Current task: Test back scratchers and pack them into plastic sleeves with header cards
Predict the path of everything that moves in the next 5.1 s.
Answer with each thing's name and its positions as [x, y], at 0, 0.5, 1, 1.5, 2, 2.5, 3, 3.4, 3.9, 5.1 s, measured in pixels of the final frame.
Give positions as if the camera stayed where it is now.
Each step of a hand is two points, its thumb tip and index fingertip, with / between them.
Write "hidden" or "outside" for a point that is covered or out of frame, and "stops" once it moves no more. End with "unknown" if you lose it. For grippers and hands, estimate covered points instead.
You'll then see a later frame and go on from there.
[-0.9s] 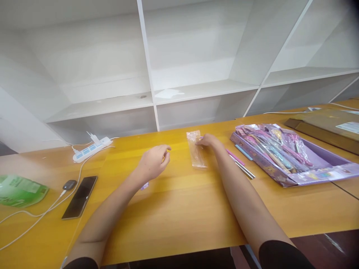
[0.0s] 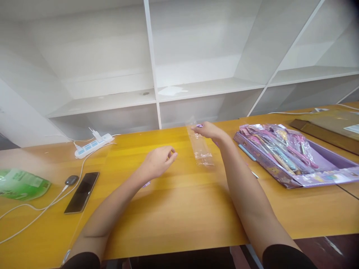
purple back scratcher: [201, 128] [203, 132] [193, 137] [165, 139] [166, 137] [167, 136] [152, 131] [151, 127] [144, 126] [137, 117]
clear plastic sleeve: [197, 140] [185, 129] [153, 109] [100, 87] [92, 93] [117, 107] [94, 106] [80, 101] [109, 109] [134, 113]
left hand: [176, 153]/[175, 157] [183, 153]/[184, 157] [173, 144]/[167, 140] [145, 127]/[150, 128] [150, 130]/[156, 128] [157, 135]/[166, 136] [129, 121]/[134, 122] [133, 123]/[139, 122] [156, 133]/[160, 130] [157, 132]/[161, 140]
right hand: [192, 129]/[197, 135] [181, 114]/[189, 126] [185, 120]/[184, 131] [161, 140]/[163, 130] [162, 138]/[167, 127] [162, 138]/[167, 125] [169, 143]/[172, 150] [169, 138]/[168, 145] [164, 140]/[164, 126] [160, 150]/[160, 143]

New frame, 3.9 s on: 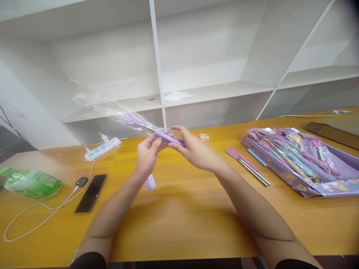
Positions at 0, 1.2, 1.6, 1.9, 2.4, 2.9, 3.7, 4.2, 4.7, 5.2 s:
purple back scratcher: [151, 129] [144, 121] [148, 124] [151, 121] [161, 120] [160, 119] [157, 115] [157, 116] [160, 118] [162, 117]
clear plastic sleeve: [119, 114] [141, 118] [145, 119] [148, 115] [157, 105] [155, 105] [150, 102] [150, 102] [155, 104] [158, 104]
left hand: [163, 136]/[166, 134] [163, 135]/[167, 143] [163, 137]/[163, 128] [157, 132]/[164, 133] [162, 137]/[172, 142] [167, 146]/[175, 138] [168, 143]/[173, 143] [167, 143]/[173, 142] [166, 146]/[170, 139] [166, 146]/[171, 137]
right hand: [170, 143]/[170, 130] [166, 153]/[166, 146] [165, 146]/[165, 151] [165, 147]/[167, 152] [165, 149]/[170, 150] [166, 149]/[173, 143] [164, 143]/[180, 146] [167, 140]/[180, 146] [167, 145]/[176, 152] [172, 141]/[174, 154]

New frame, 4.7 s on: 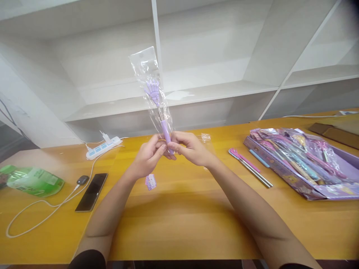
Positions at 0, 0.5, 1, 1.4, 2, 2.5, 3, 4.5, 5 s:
purple back scratcher: [161, 117] [163, 116] [164, 117] [165, 117] [166, 118] [159, 141] [154, 162] [163, 175] [164, 174]
clear plastic sleeve: [156, 103] [159, 103] [160, 105] [162, 110] [164, 111] [158, 133] [152, 155] [163, 169] [163, 167]
purple printed header card: [151, 182] [151, 182] [151, 182] [151, 182] [151, 182] [151, 182] [151, 182] [166, 147] [168, 141]
left hand: [167, 145]/[171, 138] [167, 146]/[172, 137] [166, 146]/[174, 139] [165, 147]/[172, 140] [164, 145]/[171, 140] [151, 129]/[152, 125] [144, 126]/[139, 118] [162, 141]/[163, 146] [160, 138]/[164, 147]
right hand: [168, 144]/[177, 152] [173, 141]/[175, 154] [175, 142]/[170, 152] [175, 143]/[170, 153] [176, 144]/[174, 156] [165, 162]/[163, 171] [168, 179]/[165, 185] [160, 146]/[164, 145] [182, 139]/[182, 132]

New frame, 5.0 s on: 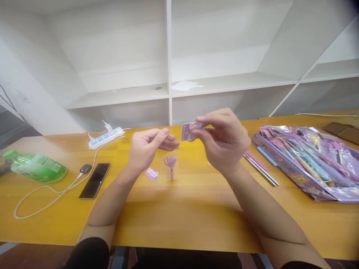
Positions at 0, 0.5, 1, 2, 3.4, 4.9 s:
purple back scratcher: [172, 167] [178, 173] [180, 173] [180, 171] [179, 166] [171, 166]
clear plastic sleeve: [171, 161] [177, 166] [180, 168] [180, 167] [179, 160] [172, 159]
purple printed header card: [190, 131] [182, 140] [176, 149] [177, 152] [180, 132] [177, 132]
left hand: [170, 129]/[172, 139] [174, 133]/[178, 146] [177, 134]/[179, 149] [174, 133]/[182, 140] [185, 135]/[189, 137] [177, 136]/[181, 138]
right hand: [195, 132]/[197, 122] [184, 144]/[182, 143] [185, 145]/[170, 146] [188, 153]/[174, 155] [192, 127]/[181, 128] [203, 129]/[196, 132]

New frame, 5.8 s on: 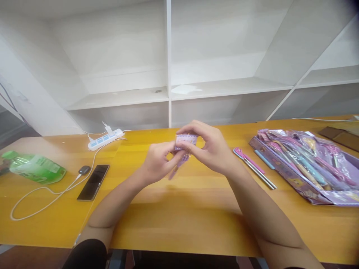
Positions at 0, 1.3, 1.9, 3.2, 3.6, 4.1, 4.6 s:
purple back scratcher: [177, 166] [176, 166] [179, 165] [177, 156] [196, 144] [311, 153] [305, 152]
clear plastic sleeve: [179, 161] [177, 161] [179, 161] [174, 149] [192, 142] [306, 148] [301, 149]
purple printed header card: [186, 142] [182, 137] [183, 138] [167, 124] [173, 127] [291, 128] [290, 130]
left hand: [186, 151]/[185, 159] [182, 144]/[183, 140] [181, 141]/[178, 154] [164, 127]/[169, 132] [153, 123]/[152, 113] [166, 133]/[170, 127] [170, 136]/[174, 133]
right hand: [178, 142]/[179, 138] [196, 136]/[198, 142] [179, 144]/[189, 155] [178, 168]/[174, 155] [205, 155]/[203, 149] [324, 158]/[320, 152] [271, 158]/[265, 158]

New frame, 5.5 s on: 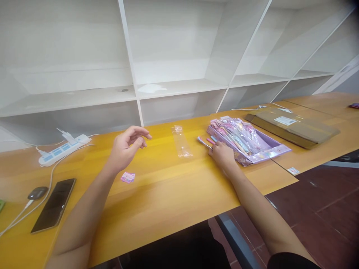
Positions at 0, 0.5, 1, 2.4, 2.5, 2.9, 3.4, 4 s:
metal back scratcher shaft with blue claw: [208, 146] hidden hidden [225, 84] [222, 87] [203, 99] [186, 112] [160, 109]
blue handle grip: [214, 140] hidden hidden [138, 135] [138, 136] [138, 137] [134, 133] [122, 126]
left hand: [142, 138]/[146, 135] [144, 140]/[149, 137] [146, 142]/[151, 140] [139, 141]/[145, 137] [140, 142]/[146, 139] [137, 142]/[144, 137] [133, 139]/[141, 130] [123, 134]/[128, 125]

